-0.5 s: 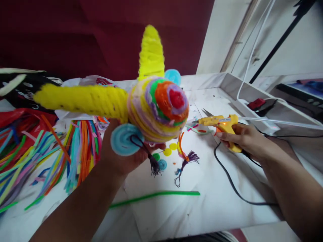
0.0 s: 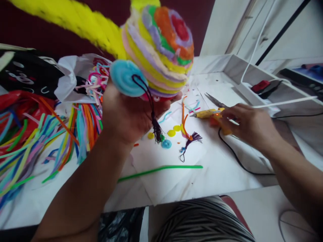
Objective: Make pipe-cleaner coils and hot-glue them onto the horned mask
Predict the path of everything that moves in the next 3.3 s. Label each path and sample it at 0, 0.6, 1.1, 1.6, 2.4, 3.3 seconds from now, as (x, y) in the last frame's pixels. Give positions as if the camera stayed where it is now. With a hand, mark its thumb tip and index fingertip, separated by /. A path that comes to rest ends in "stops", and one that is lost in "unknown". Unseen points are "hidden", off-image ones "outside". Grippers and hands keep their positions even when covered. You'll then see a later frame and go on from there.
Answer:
colorful pipe-cleaner mask with yellow horns: (151, 54) (161, 58) (167, 62) (168, 77) (174, 102) (188, 102)
dark tassel with a loop: (192, 139) (184, 150) (195, 136) (202, 125) (210, 98) (221, 103)
left hand: (131, 73)/(156, 67) (132, 69)/(165, 69) (136, 74)/(166, 74) (142, 79)/(163, 76) (157, 100)/(163, 99) (171, 91)/(183, 93)
right hand: (220, 119)/(220, 118) (187, 149)/(186, 152) (180, 160)/(181, 161) (203, 118)/(203, 122) (220, 61)/(211, 69) (215, 68)/(219, 66)

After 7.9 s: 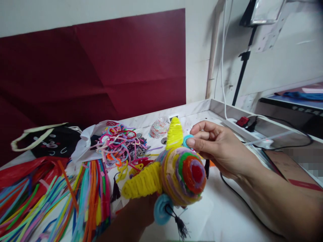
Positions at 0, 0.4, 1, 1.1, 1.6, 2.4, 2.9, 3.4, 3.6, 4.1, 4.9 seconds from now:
colorful pipe-cleaner mask with yellow horns: hidden hidden (180, 161) (182, 157) (184, 154) (180, 154) (181, 153) (181, 153) (183, 153) (185, 156) (185, 157)
dark tassel with a loop: (207, 166) (206, 168) (216, 164) (219, 162) (219, 157) (224, 162) (223, 160) (227, 158) (225, 156) (222, 156) (218, 157)
right hand: (187, 146)/(192, 135) (186, 149)/(195, 134) (195, 134)/(202, 125) (199, 130)/(205, 123) (200, 131)/(208, 121) (202, 129)/(203, 123) (203, 118)/(200, 123) (206, 113)/(202, 124) (205, 114)/(199, 124) (205, 111)/(199, 125) (205, 111)/(198, 127)

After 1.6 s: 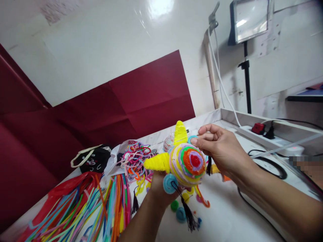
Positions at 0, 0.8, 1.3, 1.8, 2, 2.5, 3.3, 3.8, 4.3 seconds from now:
colorful pipe-cleaner mask with yellow horns: (184, 164) (182, 164) (182, 163) (183, 163) (184, 163) (187, 166) (186, 167) (179, 162) (169, 158)
dark tassel with a loop: (209, 165) (213, 168) (213, 167) (216, 165) (217, 163) (215, 164) (212, 165) (203, 161) (192, 157)
left hand: (169, 163)/(183, 164) (174, 165)/(182, 158) (176, 176)/(182, 164) (177, 179)/(181, 174) (178, 178)/(188, 169) (177, 169)/(187, 158) (180, 171)/(193, 174) (177, 173)/(189, 162) (171, 169)/(181, 153)
right hand: (189, 143)/(200, 134) (189, 141)/(195, 136) (190, 133)/(193, 137) (193, 128)/(195, 137) (193, 129)/(193, 137) (194, 126)/(193, 138) (195, 126)/(193, 139) (200, 121)/(196, 132) (202, 119)/(197, 131)

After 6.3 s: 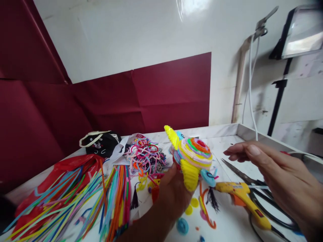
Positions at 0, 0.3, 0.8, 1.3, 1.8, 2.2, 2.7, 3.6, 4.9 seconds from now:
colorful pipe-cleaner mask with yellow horns: (193, 158) (189, 155) (189, 152) (202, 154) (203, 156) (208, 155) (220, 150) (214, 164) (195, 153)
left hand: (177, 161)/(185, 156) (177, 159)/(182, 151) (182, 159)/(181, 148) (199, 164)/(190, 150) (203, 169)/(192, 154) (206, 172)/(196, 156) (215, 176)/(204, 155) (214, 187)/(203, 147) (195, 161)/(187, 145)

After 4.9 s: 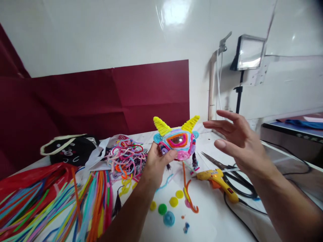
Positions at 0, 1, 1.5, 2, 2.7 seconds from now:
colorful pipe-cleaner mask with yellow horns: (177, 143) (163, 137) (168, 139) (180, 148) (170, 147)
left hand: (177, 149)/(170, 137) (164, 141)/(157, 143) (169, 146)/(160, 137) (184, 161)/(168, 138) (174, 162)/(157, 138)
right hand: (211, 141)/(217, 114) (223, 135)/(224, 127) (207, 147)/(207, 138) (213, 153)/(226, 109) (224, 172)/(222, 170)

